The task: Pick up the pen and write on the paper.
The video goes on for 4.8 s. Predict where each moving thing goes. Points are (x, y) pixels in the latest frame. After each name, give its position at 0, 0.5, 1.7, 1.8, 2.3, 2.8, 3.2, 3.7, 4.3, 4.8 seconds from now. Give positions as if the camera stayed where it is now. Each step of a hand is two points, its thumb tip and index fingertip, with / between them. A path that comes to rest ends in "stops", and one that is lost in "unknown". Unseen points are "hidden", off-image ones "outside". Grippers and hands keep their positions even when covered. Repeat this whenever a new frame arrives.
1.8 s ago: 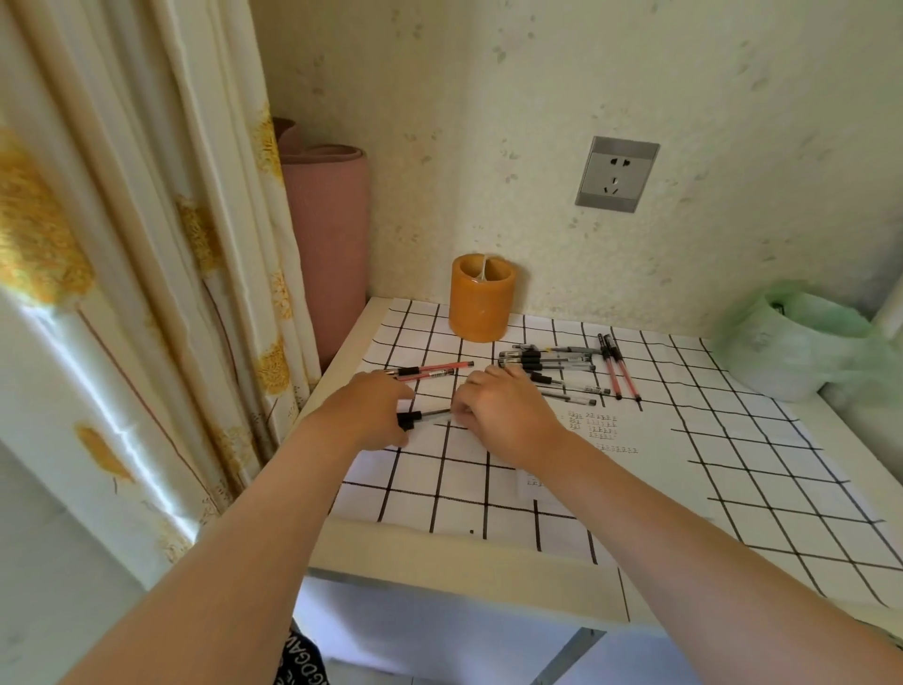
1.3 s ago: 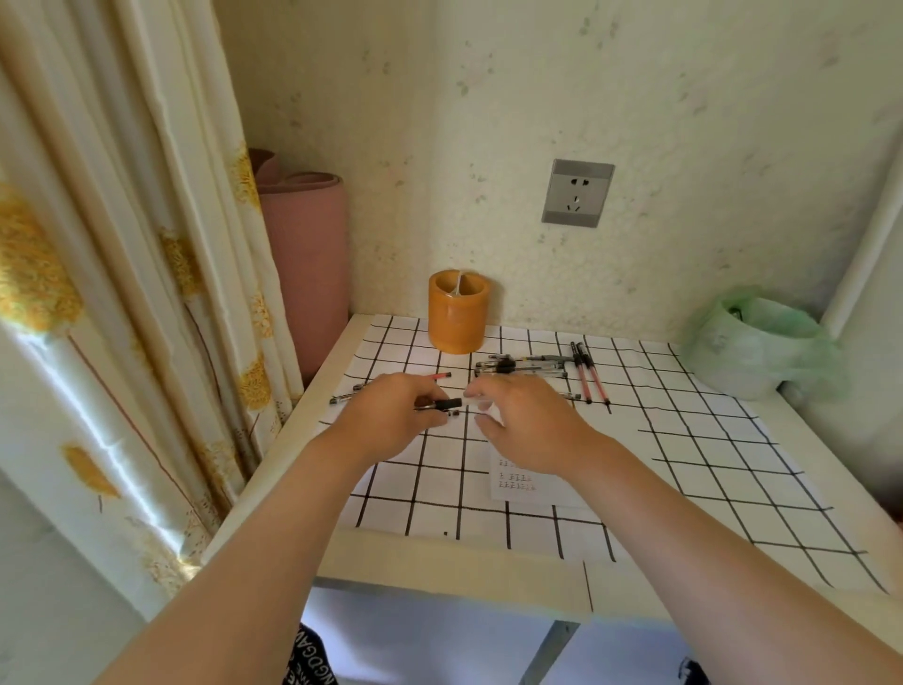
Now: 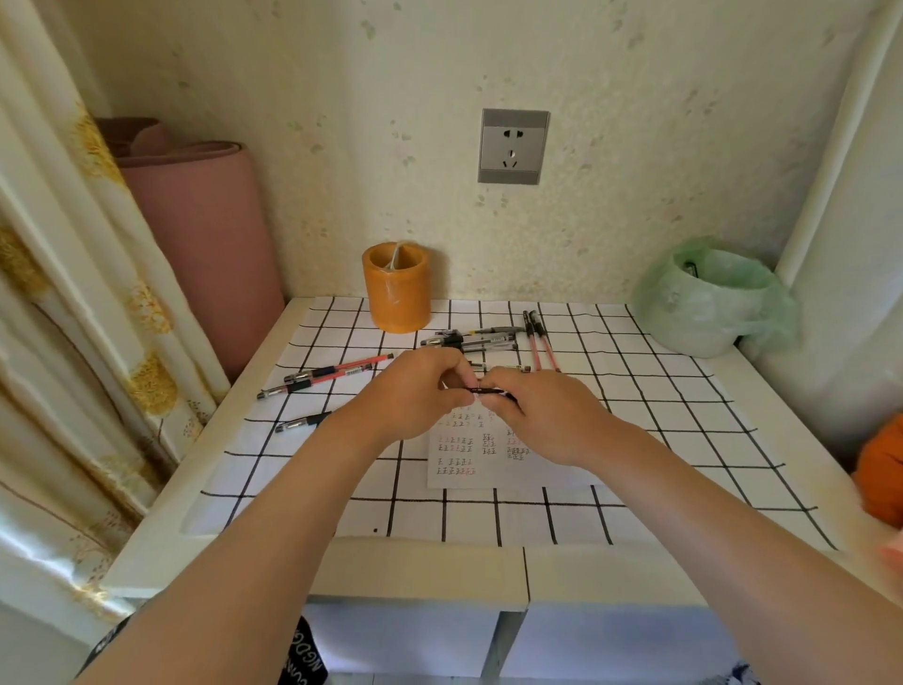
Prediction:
clear pen with black grip: (504, 394) (536, 387) (548, 432) (549, 430) (546, 431) (548, 428) (555, 406) (546, 374) (514, 405) (498, 402)
clear pen cap with black clip: (471, 390) (452, 425) (457, 425) (457, 426) (456, 426) (456, 426) (451, 429) (444, 396) (454, 397) (478, 403)
left hand: (471, 395)/(475, 389) (445, 436)/(456, 421) (468, 450)/(456, 418) (469, 451)/(456, 419) (468, 450)/(457, 418) (469, 452)/(456, 419) (447, 437)/(454, 420) (445, 402)/(449, 396) (455, 400)/(462, 395) (478, 392)/(474, 399)
right hand: (486, 392)/(481, 386) (509, 399)/(491, 390) (496, 452)/(513, 454) (497, 454)/(513, 455) (494, 455)/(510, 456) (495, 454)/(509, 455) (497, 415)/(501, 418) (527, 373)/(510, 355) (490, 410)/(483, 386) (489, 402)/(480, 397)

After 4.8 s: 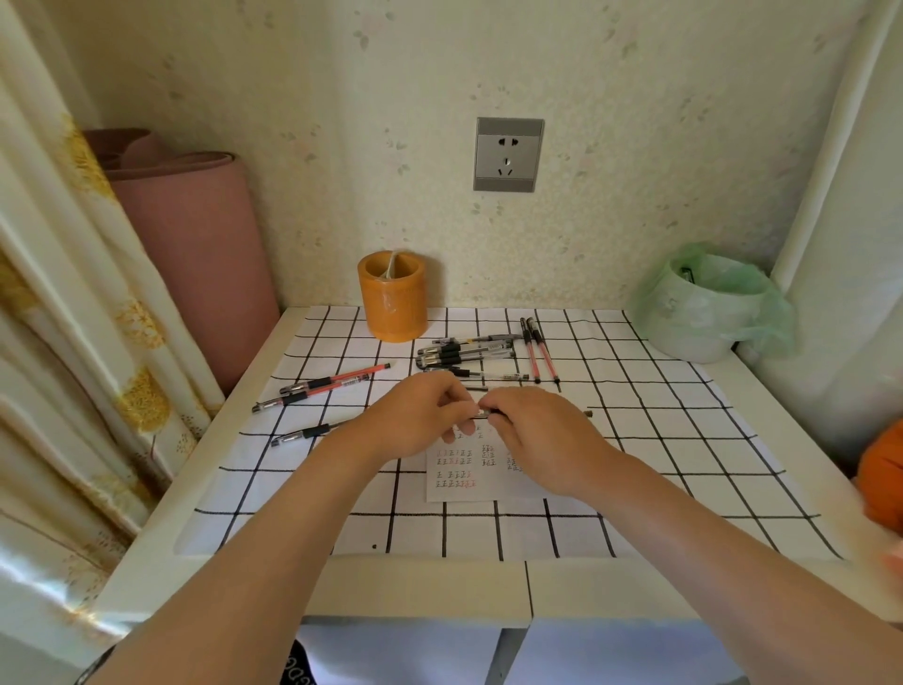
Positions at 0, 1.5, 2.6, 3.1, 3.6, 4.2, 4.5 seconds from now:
clear pen with black grip: (497, 412) (722, 245) hidden hidden hidden hidden hidden
clear pen with black grip: (327, 427) (327, 427) (327, 427) (327, 427) (338, 427) (413, 388) (464, 412)
clear pen cap with black clip: (477, 414) (714, 223) hidden hidden hidden hidden hidden
clear pen cap with black clip: (285, 438) (285, 438) (285, 438) (285, 438) (328, 417) (387, 389) (436, 416)
left hand: (477, 403)/(473, 410) (631, 395)/(608, 355) (623, 377)/(603, 348) (438, 379)/(433, 374) (314, 441)/(314, 426) (388, 389)/(389, 396) (431, 417)/(428, 411)
right hand: (488, 413)/(478, 408) (719, 250)/(713, 226) (668, 268)/(655, 262) (466, 345)/(464, 358) (363, 416)/(355, 414) (394, 395)/(393, 393) (446, 416)/(447, 426)

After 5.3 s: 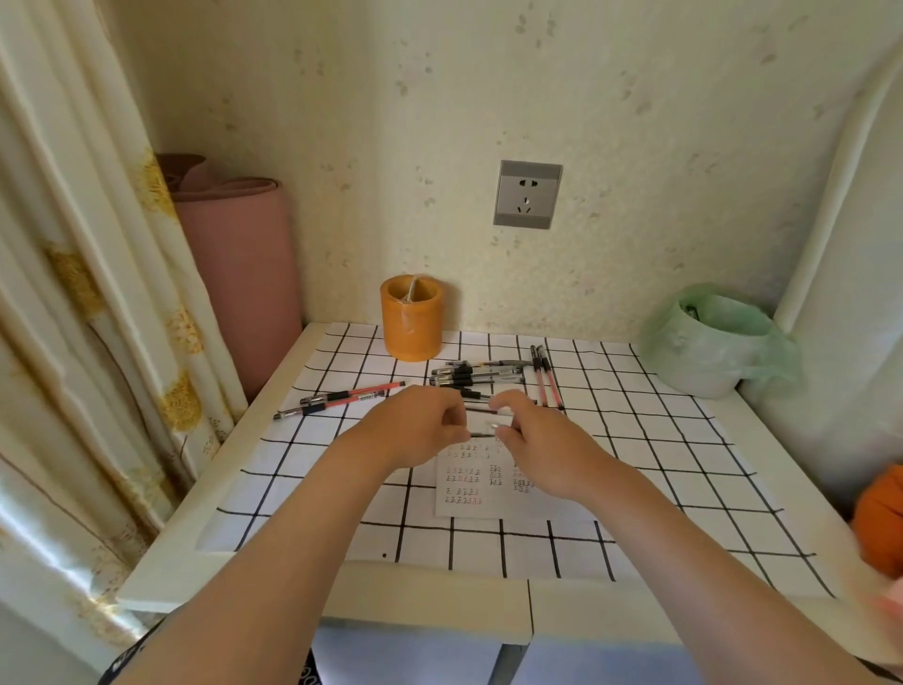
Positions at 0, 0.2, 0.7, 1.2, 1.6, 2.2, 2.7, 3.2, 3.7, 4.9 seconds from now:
clear pen with black grip: (497, 435) (547, 456) (556, 442) (559, 461) (557, 466) (561, 472) (561, 468) (559, 473) (568, 433) (516, 434)
clear pen cap with black clip: (473, 435) (473, 456) (468, 455) (467, 453) (468, 454) (468, 454) (468, 454) (468, 453) (462, 454) (488, 431)
left hand: (469, 433)/(464, 429) (463, 449)/(461, 442) (480, 480)/(481, 445) (481, 481)/(481, 447) (481, 483)/(481, 447) (481, 483)/(480, 448) (481, 483)/(480, 448) (481, 484)/(480, 447) (464, 471)/(467, 440) (485, 426)/(485, 433)
right hand: (497, 425)/(486, 409) (535, 428)/(502, 415) (518, 457)/(506, 452) (499, 476)/(515, 477) (497, 481)/(513, 482) (498, 486)/(514, 487) (499, 483)/(515, 484) (498, 487)/(511, 488) (519, 435)/(510, 425) (502, 432)/(484, 423)

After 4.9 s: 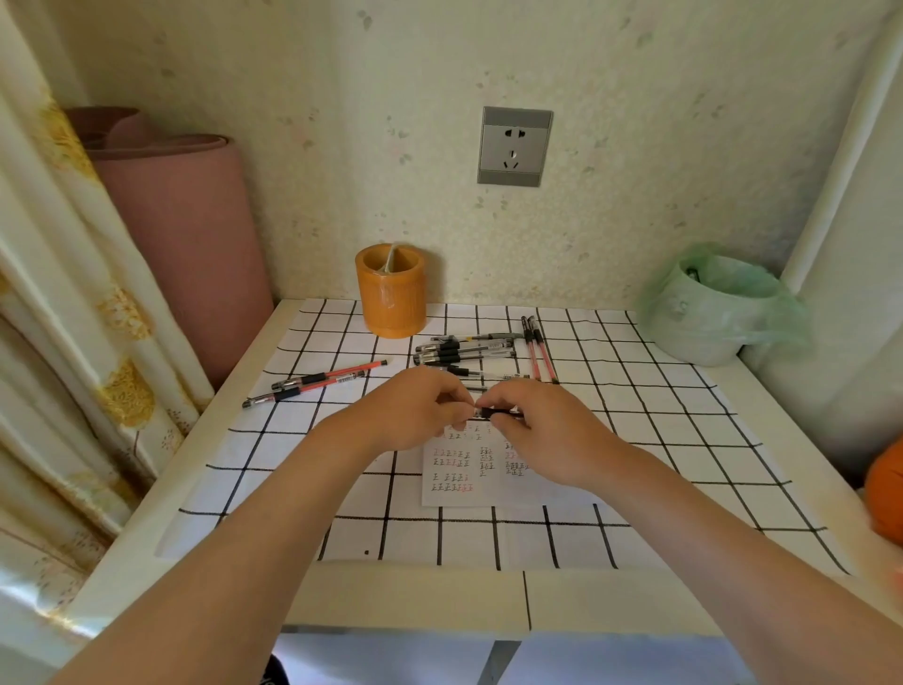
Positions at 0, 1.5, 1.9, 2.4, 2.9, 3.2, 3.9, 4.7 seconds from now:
clear pen with black grip: (508, 414) (441, 376) (442, 378) (453, 381) (466, 383) (475, 385) stops
red pen with black grip: (305, 388) (321, 382) (324, 394) (419, 398) (477, 409) (494, 411) (508, 425) (556, 421)
clear pen cap with black clip: (257, 400) hidden hidden hidden hidden (466, 410) (476, 421) (457, 441)
left hand: (473, 407)/(473, 415) (304, 391)/(321, 368) (308, 398)/(332, 377) (399, 397)/(410, 377) (455, 399)/(463, 399) (462, 411)/(468, 406) (473, 425)/(476, 419) (470, 466)/(472, 427)
right hand: (491, 413)/(472, 404) (446, 371)/(430, 360) (441, 384)/(425, 365) (435, 399)/(421, 389) (455, 413)/(447, 396) (475, 409)/(474, 413) (478, 421)/(481, 421) (507, 424)/(492, 429)

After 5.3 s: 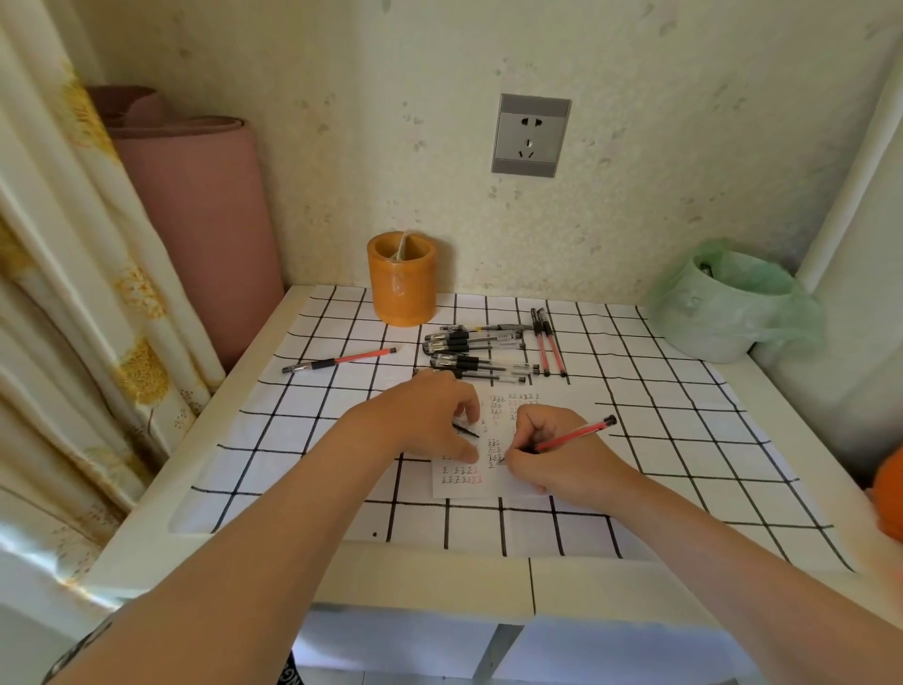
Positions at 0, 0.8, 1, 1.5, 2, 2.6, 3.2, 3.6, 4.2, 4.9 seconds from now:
red pen with black grip: (566, 438) (565, 445) (566, 448) (566, 446) (564, 447) (544, 406) (524, 398) (526, 400) (522, 403) (537, 388)
clear pen cap with black clip: (464, 429) (466, 431) (466, 430) (466, 431) (466, 431) (464, 433) (471, 398) (480, 403) (489, 403) hidden
left hand: (479, 456)/(479, 414) (479, 456)/(479, 413) (479, 456)/(479, 414) (479, 455)/(479, 413) (480, 456)/(480, 414) (467, 431)/(473, 421) (459, 402)/(465, 388) (468, 400)/(475, 391) (485, 406)/(491, 397) (441, 354)/(447, 361)
right hand: (512, 459)/(522, 457) (510, 460)/(523, 460) (509, 463)/(521, 462) (508, 461)/(521, 462) (510, 466)/(523, 464) (537, 406)/(513, 372) (522, 398)/(505, 391) (521, 400)/(501, 393) (519, 400)/(497, 394) (466, 373)/(505, 400)

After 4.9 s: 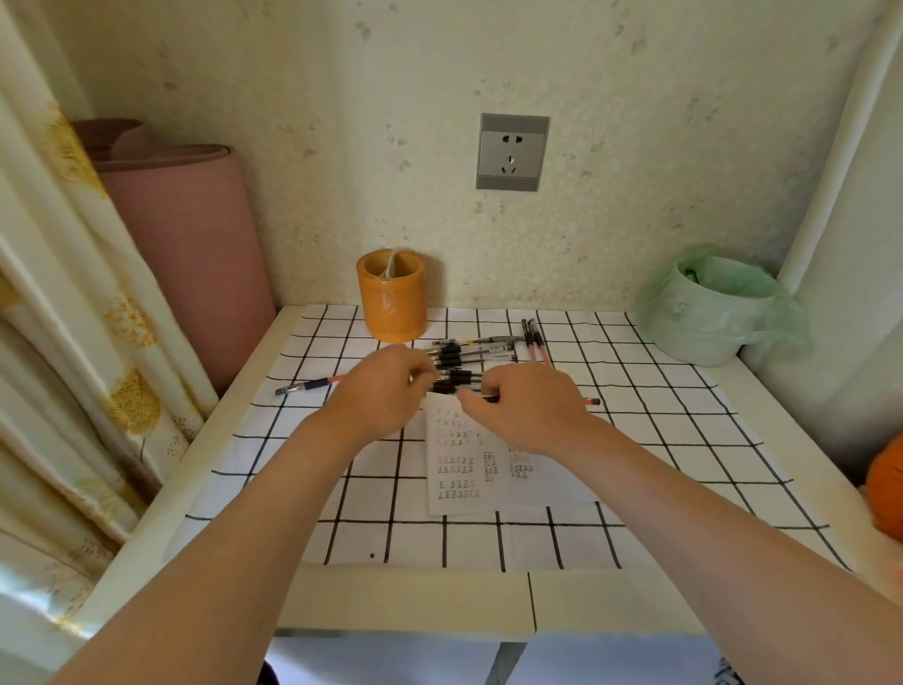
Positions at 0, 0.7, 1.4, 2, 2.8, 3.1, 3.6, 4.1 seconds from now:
red pen with black grip: (529, 400) (470, 375) hidden hidden hidden (484, 384) stops
red pen with black grip: (330, 380) (348, 397) (428, 386) (484, 397) (497, 406) (516, 412) (553, 407) (560, 450)
clear pen cap with black clip: (289, 388) hidden hidden hidden (467, 400) (461, 412) (468, 457) (469, 459)
left hand: (433, 370)/(440, 377) (339, 399)/(354, 372) (417, 388)/(422, 370) (460, 399)/(458, 386) (469, 406)/(474, 402) (449, 415)/(452, 409) (463, 455)/(467, 432) (472, 465)/(472, 439)
right hand: (458, 388)/(498, 413) (474, 378)/(450, 356) (448, 384)/(434, 379) (463, 397)/(455, 380) (472, 403)/(472, 407) (502, 411)/(494, 401) (512, 416)/(495, 415) (507, 471)/(516, 471)

